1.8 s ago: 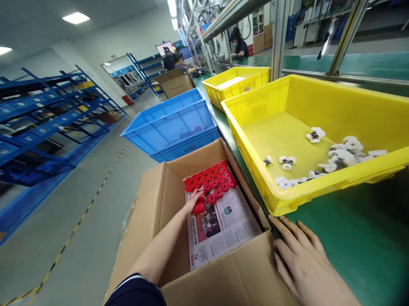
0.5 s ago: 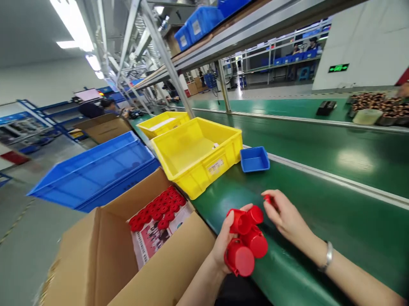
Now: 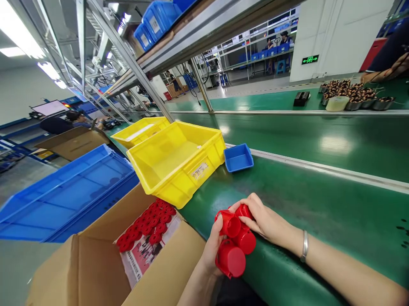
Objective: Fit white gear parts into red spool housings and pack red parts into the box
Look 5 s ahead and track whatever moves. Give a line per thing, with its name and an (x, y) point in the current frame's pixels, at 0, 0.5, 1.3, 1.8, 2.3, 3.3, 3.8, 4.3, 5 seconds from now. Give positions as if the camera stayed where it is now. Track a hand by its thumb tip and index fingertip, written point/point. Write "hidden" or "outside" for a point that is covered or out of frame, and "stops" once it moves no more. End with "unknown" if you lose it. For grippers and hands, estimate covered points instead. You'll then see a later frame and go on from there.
bunch of red spool housings: (233, 241) (222, 233) (222, 228) (227, 221) (240, 195) (286, 194) (293, 195) (272, 193) hidden
stack of red caps: (245, 212) (238, 227) (235, 235) (242, 234) (250, 249) (244, 253) (248, 246) (225, 228) (110, 240)
left hand: (221, 213)/(236, 202) (211, 207)/(224, 199) (214, 205)/(220, 196) (224, 202)/(226, 192) (249, 195)/(243, 177) (314, 199)/(310, 182) (307, 186)/(309, 179) (212, 208)/(233, 208) (100, 229)/(107, 223)
right hand: (242, 215)/(237, 208) (238, 238)/(226, 227) (235, 250)/(222, 244) (234, 239)/(229, 237) (240, 260)/(235, 254) (236, 265)/(230, 264) (236, 266)/(232, 258) (220, 239)/(210, 235) (176, 234)/(172, 231)

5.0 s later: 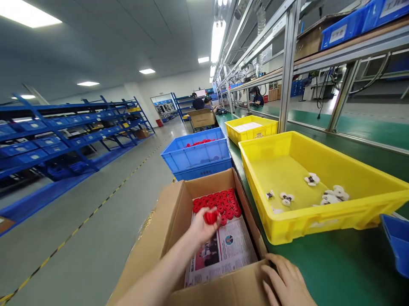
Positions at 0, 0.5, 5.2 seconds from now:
left hand: (209, 202)/(214, 201) (202, 153)/(204, 154) (225, 237)/(228, 220)

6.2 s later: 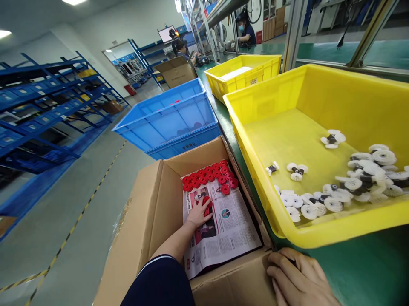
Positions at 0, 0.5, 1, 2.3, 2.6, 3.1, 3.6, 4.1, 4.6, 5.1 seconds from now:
bunch of red spool housings: (206, 207) (209, 206) (212, 206) (203, 210) (208, 288) hidden hidden hidden hidden hidden
left hand: (212, 213)/(210, 199) (208, 218)/(215, 202) (216, 212)/(218, 202) (205, 193)/(212, 197) (189, 266)/(221, 244) unknown

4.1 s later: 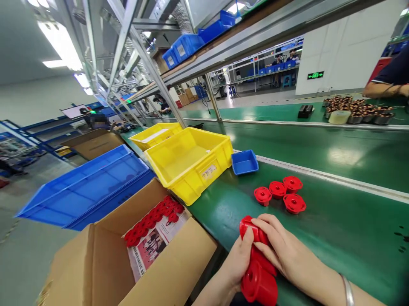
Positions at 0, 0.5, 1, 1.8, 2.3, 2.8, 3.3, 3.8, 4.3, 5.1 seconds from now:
bunch of red spool housings: (258, 259) (251, 261) (247, 243) (239, 226) (238, 224) (239, 224) (243, 219) (247, 215) (251, 202) (254, 198)
stack of red caps: (261, 235) (273, 230) (261, 236) (263, 238) (263, 239) (259, 244) (260, 241) (266, 232) (264, 232) (269, 229)
left hand: (248, 226)/(262, 228) (240, 223)/(258, 228) (240, 221)/(246, 220) (227, 213)/(236, 211) (225, 213)/(228, 212) (229, 217)/(233, 217) (235, 209)/(229, 207) (246, 205)/(235, 200) (251, 214)/(255, 188) (223, 179)/(233, 176)
right hand: (259, 244)/(249, 225) (271, 232)/(262, 221) (257, 243)/(250, 233) (256, 231)/(253, 235) (253, 243)/(252, 231) (252, 251)/(251, 238) (255, 244)/(251, 235) (259, 232)/(258, 228) (259, 234)/(257, 230) (262, 232)/(261, 223)

